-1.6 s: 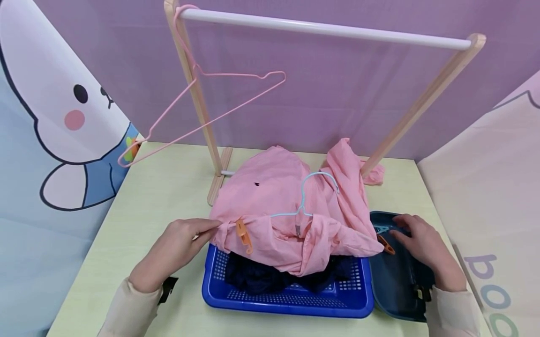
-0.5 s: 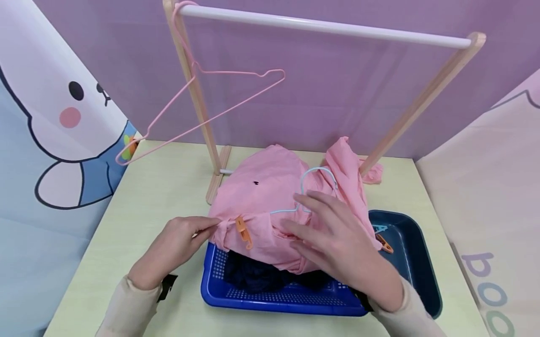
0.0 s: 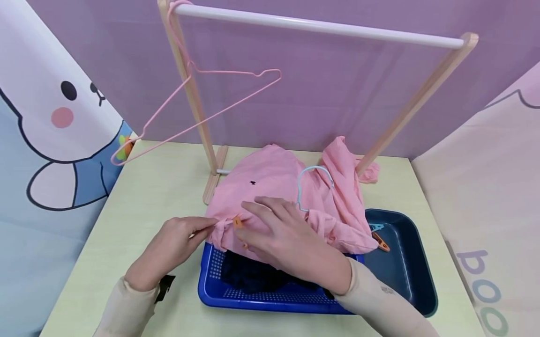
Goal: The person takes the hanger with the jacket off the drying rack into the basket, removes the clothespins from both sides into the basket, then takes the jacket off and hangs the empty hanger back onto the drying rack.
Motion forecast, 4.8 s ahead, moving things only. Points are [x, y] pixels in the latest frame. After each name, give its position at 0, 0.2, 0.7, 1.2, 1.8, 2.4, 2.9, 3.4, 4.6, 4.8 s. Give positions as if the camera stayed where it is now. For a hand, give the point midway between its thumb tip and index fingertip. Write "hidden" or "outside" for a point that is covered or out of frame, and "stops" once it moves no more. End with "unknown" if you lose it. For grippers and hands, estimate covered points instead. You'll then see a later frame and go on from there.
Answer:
orange clothespin: [239, 227] [238, 226] [237, 227] [235, 241] [334, 219] [390, 226] [382, 240] hidden hidden [378, 239]
pink jacket: [287, 195] [287, 194] [289, 196] [288, 197] [287, 211] stops
left hand: [213, 227] [213, 227] [213, 227] [214, 227] [212, 227] [212, 227] [212, 227] [212, 228] [241, 224] [239, 224]
right hand: [241, 240] [239, 237] [235, 229] [229, 236] [340, 223] [389, 230] [388, 232] [365, 230] [349, 233] [359, 238]

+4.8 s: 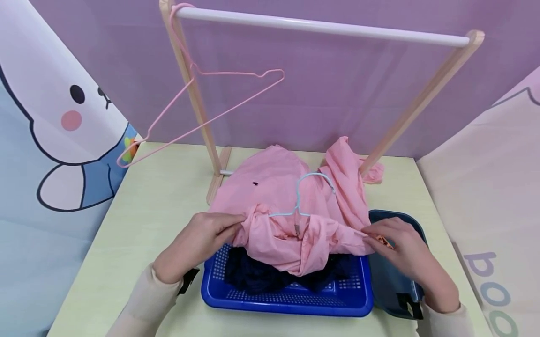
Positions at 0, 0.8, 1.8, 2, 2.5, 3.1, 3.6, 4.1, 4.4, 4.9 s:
light blue hanger: [298, 209] [298, 209] [308, 203] [314, 201] [329, 199] [323, 200] [333, 197] [340, 195] stops
pink jacket: [290, 212] [289, 211] [286, 206] [286, 205] [286, 203] [286, 203] [288, 201] stops
left hand: [242, 225] [242, 226] [234, 226] [223, 225] [202, 223] [223, 220] [225, 220] [215, 222] [215, 223] [222, 224]
right hand: [362, 239] [340, 225] [322, 214] [327, 212] [338, 210] [333, 210] [343, 206] [350, 205] stops

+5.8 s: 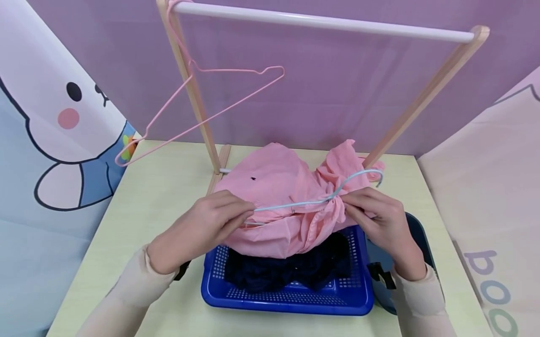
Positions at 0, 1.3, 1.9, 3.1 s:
light blue hanger: [332, 197] [229, 178] [161, 162] [320, 59]
left hand: [250, 215] [140, 205] [63, 199] [242, 100]
right hand: [341, 206] [352, 207] stops

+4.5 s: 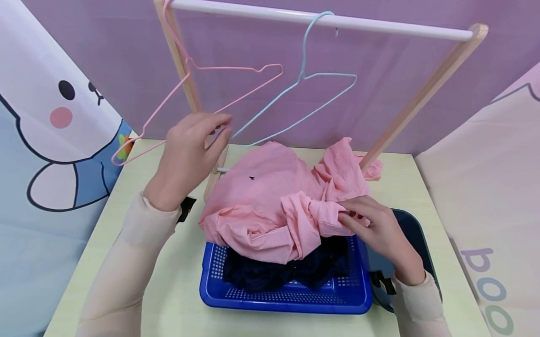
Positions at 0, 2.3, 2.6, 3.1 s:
left hand: [229, 124] [208, 250] stops
right hand: [338, 216] [294, 237] [327, 167] [327, 177]

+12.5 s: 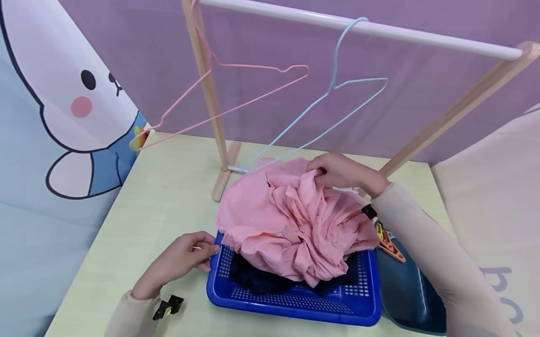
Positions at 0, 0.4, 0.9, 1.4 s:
right hand: [314, 181] [311, 252] stops

